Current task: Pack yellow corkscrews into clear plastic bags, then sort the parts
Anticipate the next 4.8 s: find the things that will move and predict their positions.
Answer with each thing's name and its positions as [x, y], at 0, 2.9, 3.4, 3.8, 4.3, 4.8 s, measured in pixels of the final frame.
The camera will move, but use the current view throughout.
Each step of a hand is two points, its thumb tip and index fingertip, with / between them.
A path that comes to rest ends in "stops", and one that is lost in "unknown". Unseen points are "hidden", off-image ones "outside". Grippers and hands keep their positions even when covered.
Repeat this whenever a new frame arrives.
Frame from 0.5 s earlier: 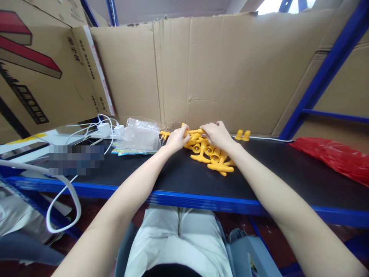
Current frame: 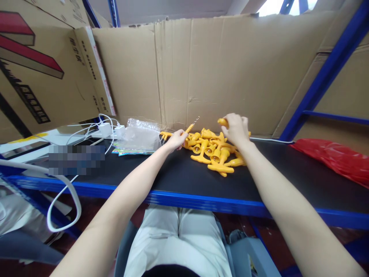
yellow T-handle corkscrew: [187, 131] [167, 133] [169, 134] [167, 134] stops
yellow corkscrew sheath: [224, 122] [231, 135] stops
yellow T-handle corkscrew: hidden hidden hidden hidden [201, 130] [190, 134]
yellow corkscrew sheath: hidden hidden hidden hidden [212, 134] [201, 136]
left hand: [188, 135]/[188, 137] [173, 140]/[172, 135] [173, 139]/[171, 135] [179, 134]/[179, 130] [189, 139]/[194, 125] [191, 142]/[195, 131]
right hand: [223, 125]/[223, 121] [234, 140]/[232, 143] [238, 139]/[238, 142] unknown

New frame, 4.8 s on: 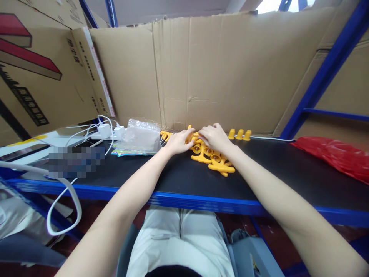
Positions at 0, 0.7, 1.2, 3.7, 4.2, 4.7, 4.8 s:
yellow T-handle corkscrew: [190, 134] [187, 135] [187, 136] [167, 128] [165, 127] [168, 133] [168, 134]
yellow corkscrew sheath: [201, 135] [201, 133] [199, 135] [235, 137] stops
left hand: [191, 142]/[195, 131] [190, 137]/[190, 132] [189, 139]/[189, 134] [171, 135]/[171, 126] [166, 136]/[170, 129] [171, 142]/[171, 136] [171, 141]/[172, 136]
right hand: [199, 136]/[200, 137] [203, 133]/[202, 133] [202, 137]/[202, 136] [235, 144]/[237, 145] unknown

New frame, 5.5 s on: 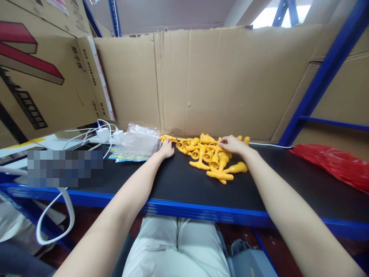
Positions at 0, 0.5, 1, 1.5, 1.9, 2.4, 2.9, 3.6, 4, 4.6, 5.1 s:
yellow T-handle corkscrew: hidden hidden [204, 138] [197, 135] [186, 134] [185, 135] [186, 141] [186, 141] [186, 141] [185, 141] [182, 138]
yellow corkscrew sheath: hidden hidden [216, 139] [207, 140] [197, 145] [198, 140] [201, 139] [200, 141] [200, 141] [202, 141] [236, 129]
left hand: [173, 149]/[173, 143] [175, 145]/[174, 140] [192, 145]/[200, 138] [198, 145]/[206, 139] [189, 139]/[190, 136] [187, 139]/[186, 138] [186, 142]/[186, 140] [187, 144]/[186, 141] [187, 144]/[186, 141] [185, 144]/[184, 140] [184, 141]/[181, 142]
right hand: [219, 144]/[219, 146] [212, 149]/[219, 149] [210, 140]/[211, 139] [200, 133]/[200, 131] [196, 141]/[195, 142] [199, 134]/[197, 141] [201, 142]/[200, 139] [200, 143]/[199, 140] [201, 145]/[200, 140] [202, 144]/[201, 140] [231, 131]/[235, 130]

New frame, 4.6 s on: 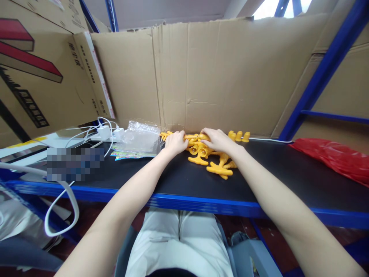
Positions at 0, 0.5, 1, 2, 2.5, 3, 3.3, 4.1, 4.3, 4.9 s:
yellow T-handle corkscrew: [186, 137] [183, 135] [179, 132] [171, 131] [170, 133] [166, 136] [166, 135] [166, 135] [166, 135] hidden
yellow corkscrew sheath: [202, 137] [237, 124] [246, 139] [240, 136] [240, 136] hidden hidden hidden hidden hidden
yellow T-handle corkscrew: hidden hidden hidden hidden hidden hidden [221, 141] [222, 139] [223, 138] [199, 135]
yellow corkscrew sheath: hidden hidden hidden hidden hidden hidden hidden [229, 137] [230, 136] [209, 122]
left hand: [185, 140]/[184, 137] [184, 137]/[181, 139] [181, 135]/[179, 135] [173, 137]/[174, 131] [174, 140]/[176, 136] [172, 143]/[173, 140] [172, 144]/[172, 140] [172, 143]/[174, 141] [172, 142]/[174, 141] [198, 139]/[200, 134]
right hand: [202, 140]/[202, 135] [231, 126]/[235, 126] [243, 145]/[245, 143] [238, 144]/[236, 144] [234, 146]/[232, 145] unknown

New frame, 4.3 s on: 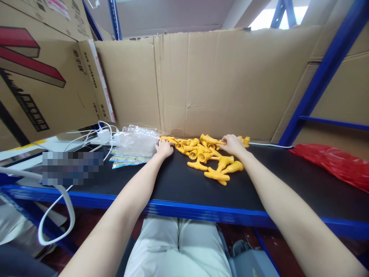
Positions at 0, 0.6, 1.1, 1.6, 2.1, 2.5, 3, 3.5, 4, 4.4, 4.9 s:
yellow T-handle corkscrew: [223, 142] [199, 140] [181, 135] [182, 138] [185, 140] [187, 141] [172, 138] [169, 136] [170, 135] [167, 133] [167, 139]
yellow corkscrew sheath: [230, 141] [209, 127] [198, 134] [201, 140] [202, 141] [203, 138] [253, 139] [249, 144] stops
left hand: [172, 146]/[174, 145] [198, 144]/[200, 139] [184, 139]/[185, 134] [182, 141]/[184, 136] [186, 144]/[187, 139] [187, 143]/[187, 139] [170, 141]/[173, 139] [172, 141]/[173, 138] [172, 139]/[173, 136] [173, 142]/[172, 133] [171, 146]/[173, 139]
right hand: [222, 145]/[222, 144] [198, 139]/[200, 138] [202, 129]/[203, 137] [202, 145]/[200, 138] [203, 144]/[202, 140] [208, 138]/[204, 138] [248, 140]/[253, 140] [250, 151]/[250, 150] [245, 151]/[244, 150] stops

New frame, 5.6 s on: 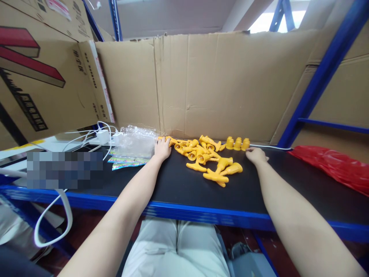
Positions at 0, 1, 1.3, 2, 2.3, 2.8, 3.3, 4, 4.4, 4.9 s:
yellow T-handle corkscrew: hidden [173, 143] [180, 131] [183, 131] [185, 132] [182, 138] [186, 143] [186, 143] [186, 143] [183, 140]
yellow corkscrew sheath: hidden hidden [171, 137] [195, 138] [199, 138] [201, 141] [199, 144] [200, 142] [201, 142] [220, 131]
left hand: [171, 147]/[171, 139] [172, 144]/[175, 143] [168, 138]/[170, 135] [202, 146]/[201, 147] [192, 138]/[194, 136] [191, 143]/[194, 141] [193, 146]/[193, 145] [195, 144]/[194, 145] [194, 145]/[192, 145] [185, 142]/[186, 140]
right hand: [248, 154]/[245, 151] [247, 152]/[244, 150] [247, 149]/[244, 146] [196, 137]/[193, 136] [196, 137]/[194, 136] [195, 142]/[194, 139] [197, 146]/[196, 143] [201, 144]/[198, 143] [201, 145]/[198, 143] [220, 135]/[220, 130]

